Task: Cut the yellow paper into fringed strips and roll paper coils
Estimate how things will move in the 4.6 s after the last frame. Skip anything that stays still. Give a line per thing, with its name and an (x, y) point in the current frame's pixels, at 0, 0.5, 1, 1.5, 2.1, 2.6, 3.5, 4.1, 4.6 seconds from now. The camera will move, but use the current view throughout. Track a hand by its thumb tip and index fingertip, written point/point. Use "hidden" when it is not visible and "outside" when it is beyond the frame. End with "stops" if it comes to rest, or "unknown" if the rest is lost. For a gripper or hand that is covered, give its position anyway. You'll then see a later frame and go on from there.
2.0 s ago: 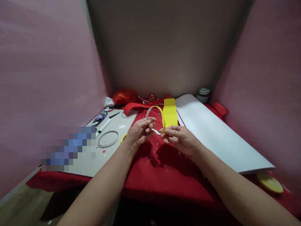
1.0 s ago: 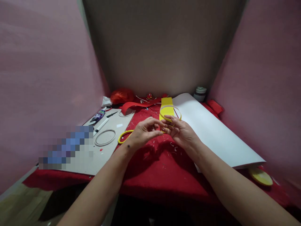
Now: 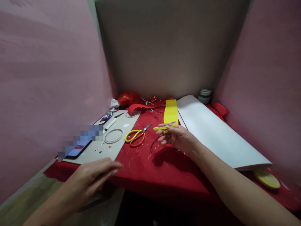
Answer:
thin yellow fringed paper strip with white backing: (162, 128) (163, 125) (161, 124) (160, 131) (160, 133) (159, 132) (155, 131) (152, 131) (152, 131)
scissors with red and yellow handles: (139, 134) (139, 134) (139, 134) (139, 134) (141, 131) (144, 138) (151, 139) stops
left hand: (116, 174)/(121, 172) (158, 130)/(159, 134) (161, 129)/(160, 130) (150, 160)/(153, 159) (134, 138)/(133, 139) (145, 151)/(140, 152) (142, 150)/(145, 148) (141, 150)/(145, 145) (140, 149)/(143, 147)
right hand: (166, 127)/(159, 127) (165, 131)/(163, 129) (166, 127)/(165, 124) (167, 123)/(168, 126) (166, 126)/(169, 126) (167, 125)/(170, 124) (166, 125)/(169, 126) stops

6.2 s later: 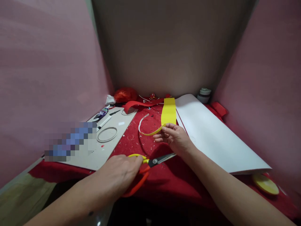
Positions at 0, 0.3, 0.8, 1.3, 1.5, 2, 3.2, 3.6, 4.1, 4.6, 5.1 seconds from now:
scissors with red and yellow handles: (148, 163) (140, 150) (129, 131) (142, 126) (143, 128) (145, 128) (146, 129) (146, 129) (139, 142) (144, 142) (143, 142)
right hand: (162, 128)/(165, 129) (162, 128)/(165, 128) (162, 130)/(165, 128) (160, 130)/(160, 132) (157, 136)/(158, 134) (154, 137)/(156, 137) (160, 130)/(159, 129) (159, 132)/(160, 132) stops

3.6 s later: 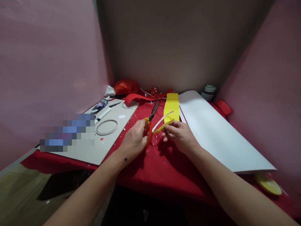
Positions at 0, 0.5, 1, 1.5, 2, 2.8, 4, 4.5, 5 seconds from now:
thin yellow fringed paper strip with white backing: (160, 128) (158, 128) (157, 128) (157, 129) (154, 130) (150, 130) (147, 131) (148, 133) (153, 132)
scissors with red and yellow handles: (150, 124) (141, 137) (146, 137) (146, 137) (146, 139) (148, 140) (147, 140) (149, 140) (140, 123)
left hand: (148, 132)/(149, 131) (139, 145)/(135, 148) (142, 146)/(140, 147) (138, 145)/(138, 148) (140, 145)/(138, 148) (141, 149)/(139, 150) (139, 149)/(138, 152) (141, 149)/(141, 152) (142, 133)/(141, 132)

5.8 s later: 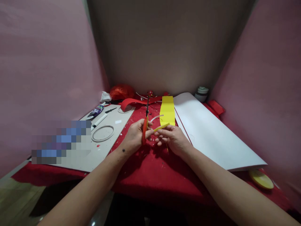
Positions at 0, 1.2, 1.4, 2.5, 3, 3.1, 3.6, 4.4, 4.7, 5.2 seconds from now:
thin yellow fringed paper strip with white backing: (159, 128) (156, 129) (155, 129) (154, 129) (152, 120) (148, 109) (148, 123) (149, 119) (147, 118) (149, 116)
scissors with red and yellow handles: (146, 121) (143, 137) (143, 137) (132, 141) (123, 138) stops
left hand: (155, 130)/(152, 127) (139, 141)/(135, 148) (139, 143)/(135, 149) (130, 140)/(128, 141) (149, 118)/(154, 117) (149, 118)/(153, 116) (145, 122)/(151, 116) (154, 125)/(156, 127) (153, 125)/(156, 125) (154, 125)/(157, 124)
right hand: (158, 131)/(158, 131) (160, 130)/(161, 132) (160, 130)/(160, 132) (164, 125)/(167, 124) (162, 127)/(163, 128) (162, 127)/(163, 128) (161, 125)/(160, 126) (161, 126)/(161, 127) (159, 130)/(162, 130) (158, 134)/(161, 132)

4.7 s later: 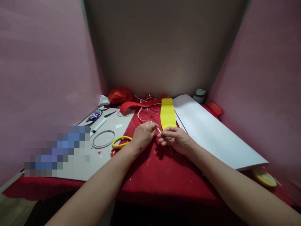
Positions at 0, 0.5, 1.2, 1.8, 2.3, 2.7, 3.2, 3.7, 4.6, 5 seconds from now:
thin yellow fringed paper strip with white backing: (150, 122) (151, 119) (153, 119) (156, 121) (159, 119) (164, 120) (161, 125) stops
left hand: (156, 128)/(158, 128) (156, 128)/(160, 127) (156, 127)/(160, 126) (163, 130)/(164, 126) (163, 132)/(165, 125) (164, 134)/(168, 126) (161, 134)/(168, 125) (157, 134)/(167, 124) (158, 133)/(166, 124) (161, 132)/(166, 123)

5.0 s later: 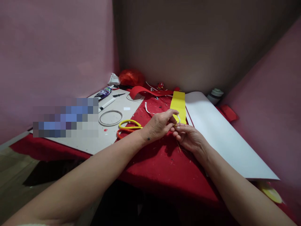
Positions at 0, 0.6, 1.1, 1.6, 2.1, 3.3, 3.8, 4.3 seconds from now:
thin yellow fringed paper strip with white backing: (172, 116) (172, 116) (172, 115) (174, 112) (171, 112) (168, 112) (166, 114) (167, 114)
scissors with red and yellow handles: (132, 127) (132, 127) (132, 127) (132, 127) (132, 127) (148, 130) (154, 133) (153, 132)
left hand: (172, 124)/(179, 115) (171, 123)/(178, 115) (173, 123)/(177, 114) (176, 121)/(176, 112) (167, 118)/(169, 112) (149, 137)/(147, 136) (152, 137)/(153, 138) (150, 135)/(151, 137)

